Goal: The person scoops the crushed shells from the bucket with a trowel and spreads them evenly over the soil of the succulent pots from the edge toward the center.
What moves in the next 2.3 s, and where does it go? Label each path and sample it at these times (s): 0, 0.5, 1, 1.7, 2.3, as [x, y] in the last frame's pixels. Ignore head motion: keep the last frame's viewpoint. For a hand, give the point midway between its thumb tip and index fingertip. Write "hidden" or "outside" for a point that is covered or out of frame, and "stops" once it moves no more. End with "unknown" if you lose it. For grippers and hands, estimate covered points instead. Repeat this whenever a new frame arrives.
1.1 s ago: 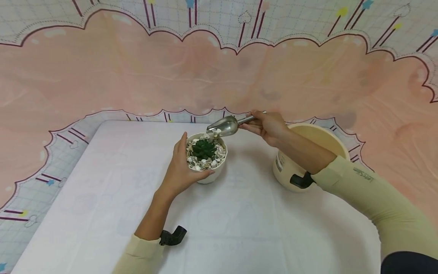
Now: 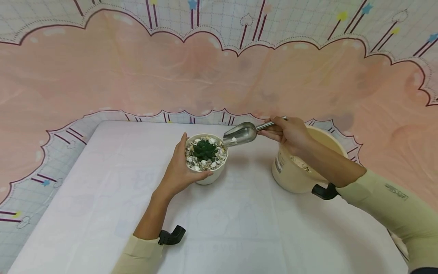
metal scoop trowel: [248, 132] [249, 133] [246, 133] [239, 128] [307, 122]
right hand: [264, 119] [262, 118] [257, 115] [252, 111] [327, 101]

